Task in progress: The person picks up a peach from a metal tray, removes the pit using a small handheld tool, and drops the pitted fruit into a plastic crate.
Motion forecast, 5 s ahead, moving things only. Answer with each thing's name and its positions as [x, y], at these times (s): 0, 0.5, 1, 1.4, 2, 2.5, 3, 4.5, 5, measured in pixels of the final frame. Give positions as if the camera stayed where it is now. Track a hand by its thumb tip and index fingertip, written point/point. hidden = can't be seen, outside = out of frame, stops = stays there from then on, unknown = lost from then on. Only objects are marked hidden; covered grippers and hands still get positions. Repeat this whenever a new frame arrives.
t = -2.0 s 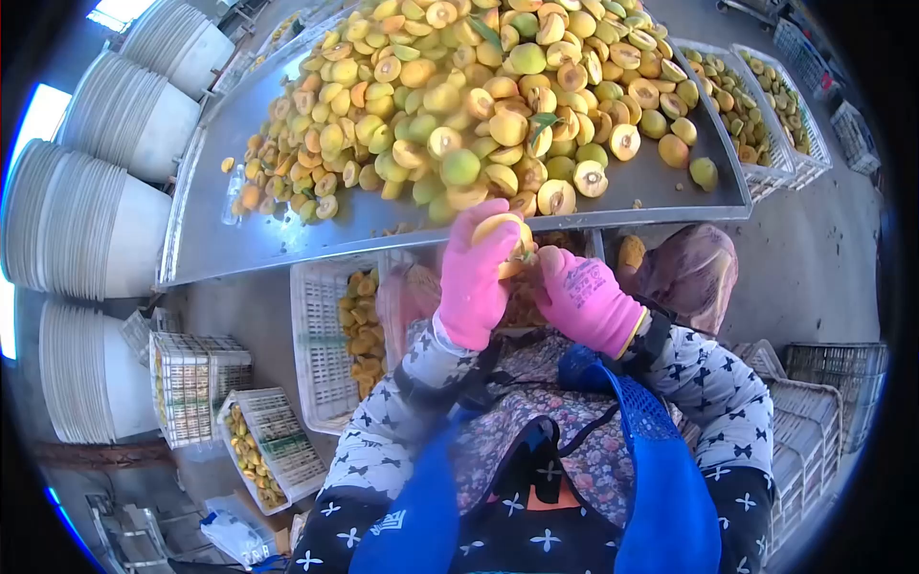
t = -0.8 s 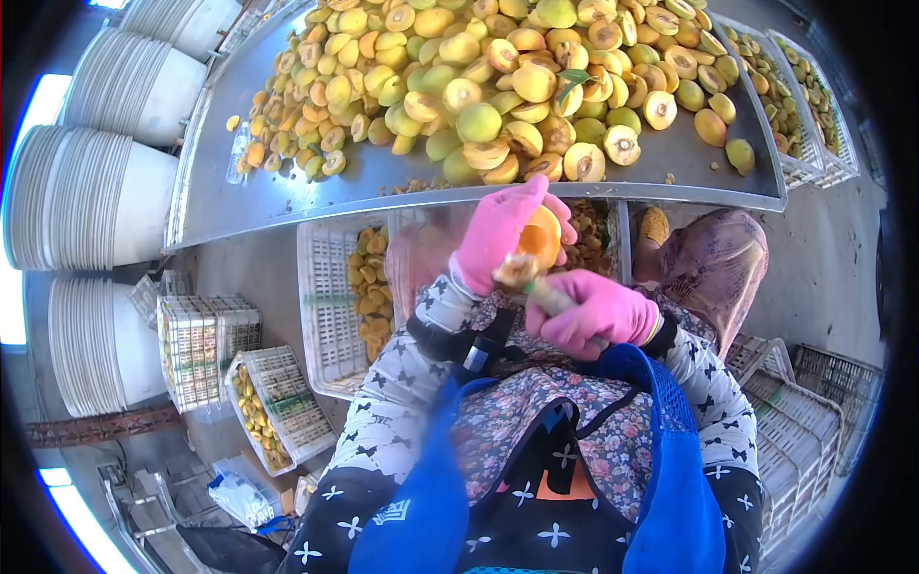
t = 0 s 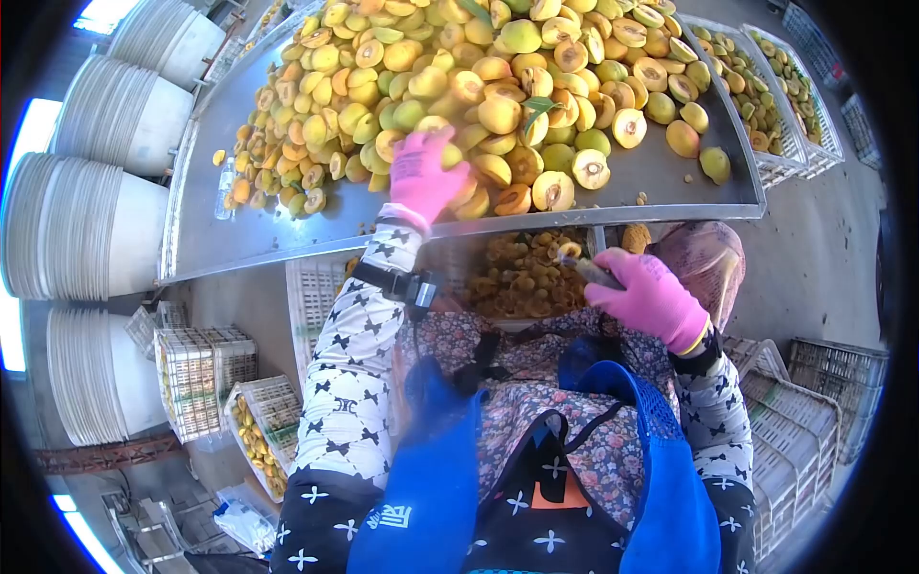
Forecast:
metal pitting tool: [589, 270] [552, 304] [551, 311] [539, 288] [540, 251] [525, 257] [526, 262] [495, 300] [540, 303]
yellow peach half: [435, 139] [432, 236] [503, 315] [468, 271] [503, 263] [479, 246] [492, 261] [476, 267] [347, 301]
left hand: [460, 165]/[448, 130] [397, 210]/[442, 195] [521, 311]/[544, 276] [472, 265]/[490, 240] [501, 250]/[514, 222] [455, 221]/[494, 207] [512, 257]/[506, 222] [459, 220]/[494, 242] [368, 243]/[359, 229]
right hand: [595, 293]/[600, 270] [556, 331]/[568, 303] [549, 332]/[548, 311] [540, 311]/[537, 299] [520, 269]/[520, 261] [517, 279]/[529, 251] [540, 282]/[544, 268] [495, 332]/[495, 318] [547, 328]/[557, 304]

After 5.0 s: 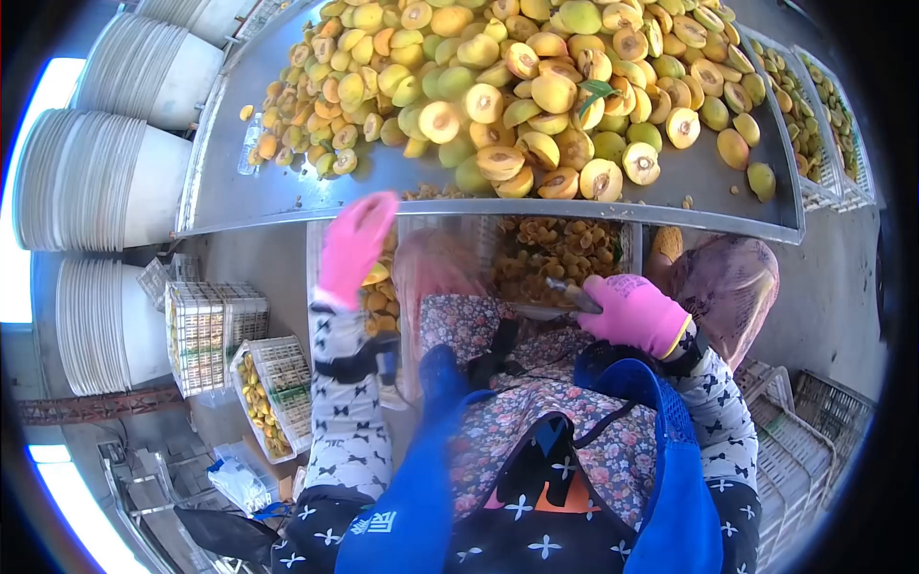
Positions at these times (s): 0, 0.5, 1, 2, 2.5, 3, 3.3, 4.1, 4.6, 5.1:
metal pitting tool: [576, 296] [587, 265] [574, 235] [553, 274] [561, 290] [552, 312] [610, 236] [550, 201] [543, 219] [531, 247]
yellow peach half: [498, 161] [518, 169] [541, 211] [553, 231] [550, 245] [375, 267] hidden hidden hidden hidden
yellow peach half: [439, 122] [439, 122] [439, 122] [439, 122] [439, 122] [439, 122] [437, 122] [508, 181] [520, 191] [519, 201]
left hand: [402, 211]/[392, 195] [531, 182]/[506, 150] [507, 180]/[540, 164] [533, 171]/[569, 204] [533, 189]/[571, 221] [381, 244]/[384, 223] [433, 123]/[399, 98] [492, 161]/[512, 134] [517, 173]/[514, 154] [489, 155]/[523, 176]
right hand: [580, 323]/[592, 300] [588, 291]/[602, 275] [571, 255]/[581, 228] [546, 298]/[548, 288] [562, 328]/[556, 330] [562, 346]/[561, 323] [608, 267]/[616, 243] [543, 224]/[562, 198] [548, 245]/[560, 225] [522, 284]/[529, 262]

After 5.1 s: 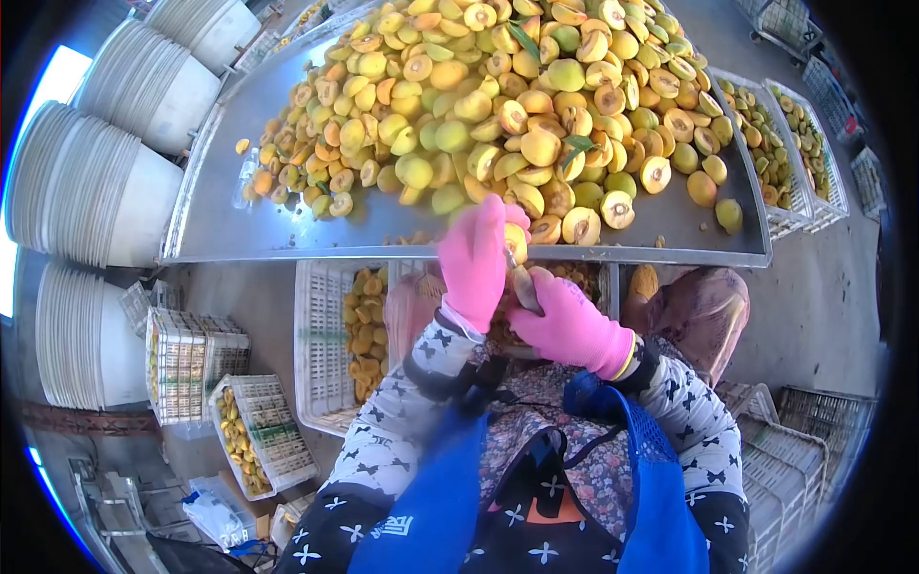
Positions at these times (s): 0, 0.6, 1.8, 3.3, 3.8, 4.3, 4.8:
metal pitting tool: [523, 284] [526, 307] [600, 235] [563, 283] [552, 283] [530, 307] [531, 304]
yellow peach half: [513, 244] [517, 269] hidden hidden hidden hidden hidden
yellow peach half: [527, 199] [527, 199] [521, 199] [510, 260] [521, 275] [521, 275] [527, 270]
left hand: [489, 203]/[516, 222] [497, 212]/[534, 250] [520, 203]/[514, 175] [496, 248]/[519, 209] [537, 268]/[539, 240] [490, 245]/[521, 246] [499, 233]/[525, 238]
right hand: [514, 317]/[521, 297] [516, 346]/[515, 342] [584, 261]/[591, 238] [549, 298]/[566, 271] [551, 310]/[566, 287] [517, 338]/[527, 319] [517, 340]/[524, 326]

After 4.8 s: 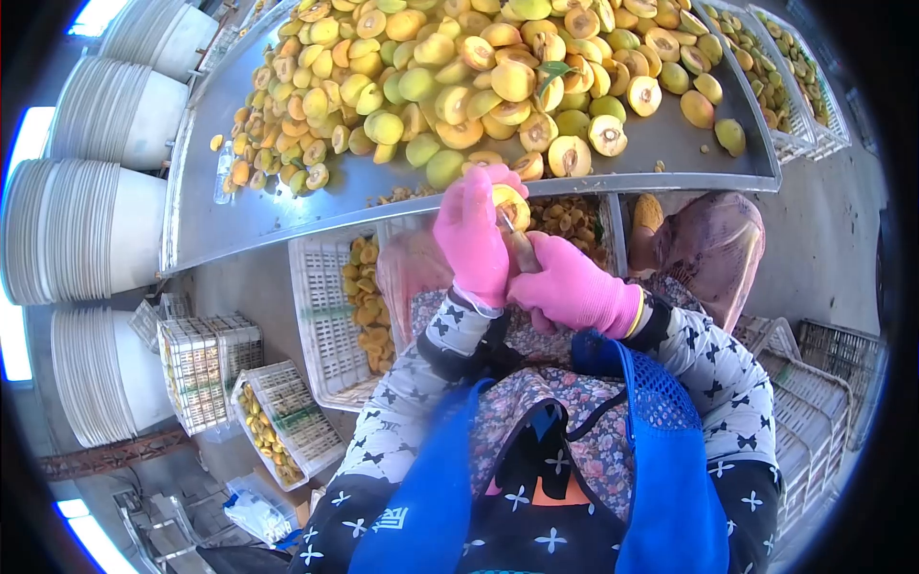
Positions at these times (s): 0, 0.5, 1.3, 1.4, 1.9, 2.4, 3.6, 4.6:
metal pitting tool: [521, 248] [520, 260] [547, 295] [561, 286] [581, 243] [556, 181] [537, 229] [522, 267]
yellow peach half: [484, 162] [484, 162] [484, 162] [485, 157] [479, 161] [505, 182] [501, 217] [512, 238]
left hand: [470, 173]/[503, 175] [494, 171]/[532, 188] [439, 171]/[434, 155] [493, 152]/[479, 132] [487, 170]/[478, 146] [503, 174]/[504, 133] [479, 185]/[492, 149] [496, 199]/[494, 176]
right hand: [510, 290]/[517, 273] [514, 305]/[516, 307] [561, 322]/[557, 291] [571, 316]/[569, 284] [585, 272]/[583, 239] [525, 206]/[527, 192] [540, 249]/[550, 221] [513, 280]/[531, 262]

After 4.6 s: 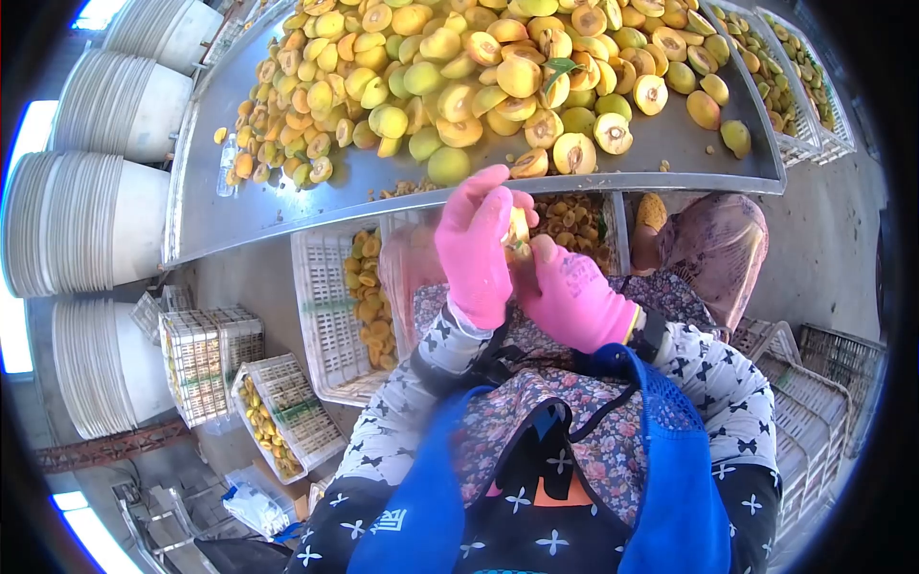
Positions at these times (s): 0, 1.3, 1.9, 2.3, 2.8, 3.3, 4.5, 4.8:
metal pitting tool: [526, 264] [542, 226] [523, 245] [522, 256] [520, 306] [604, 216] [546, 224] [529, 236]
yellow peach half: [515, 234] [511, 212] [505, 211] [513, 211] [498, 233] hidden hidden hidden
yellow peach half: [457, 102] [457, 102] [457, 102] [457, 102] [457, 102] [457, 102] [511, 206] [501, 211]
left hand: [500, 194]/[499, 172] [496, 183]/[502, 165] [465, 172]/[503, 175] [477, 169]/[510, 176] [491, 168]/[527, 221] [427, 113]/[410, 98] [509, 195]/[504, 164] [500, 195]/[496, 175]
right hand: [516, 276]/[534, 259] [543, 252]/[558, 230] [519, 274]/[533, 245] [514, 282]/[532, 263] [522, 348]/[523, 344] [602, 237]/[613, 226] [544, 247]/[554, 214] [530, 266]/[540, 246]

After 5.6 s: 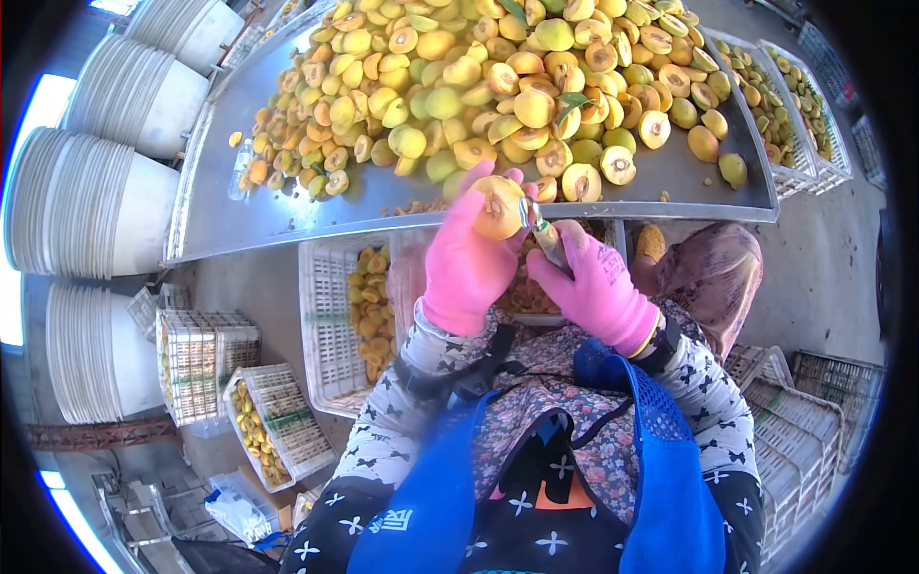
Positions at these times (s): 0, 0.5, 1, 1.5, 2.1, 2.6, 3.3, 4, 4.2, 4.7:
metal pitting tool: [547, 238] [536, 247] [539, 253] [537, 257] [527, 278] [526, 285] [513, 302] [565, 276] [582, 258] [550, 227]
yellow peach half: [497, 207] [500, 227] [510, 239] [515, 246] [519, 231] [514, 246] [489, 250] hidden hidden hidden
greenish peach half: [457, 187] [457, 187] [457, 187] [457, 187] [457, 187] [457, 187] [457, 187] [455, 171] [440, 172] [509, 214]
left hand: [481, 197]/[495, 174] [477, 202]/[490, 185] [508, 221]/[501, 202] [526, 237]/[519, 209] [501, 197]/[523, 199] [489, 191]/[525, 216] [472, 201]/[505, 231] [480, 185]/[455, 179] [429, 156]/[451, 142] [480, 180]/[518, 171]
right hand: [535, 263]/[550, 240] [534, 268]/[542, 243] [544, 272]/[553, 253] [545, 278]/[552, 260] [515, 317]/[513, 318] [520, 329]/[524, 328] [511, 344]/[514, 342] [565, 306]/[569, 291] [576, 282]/[580, 257] [543, 251]/[556, 222]

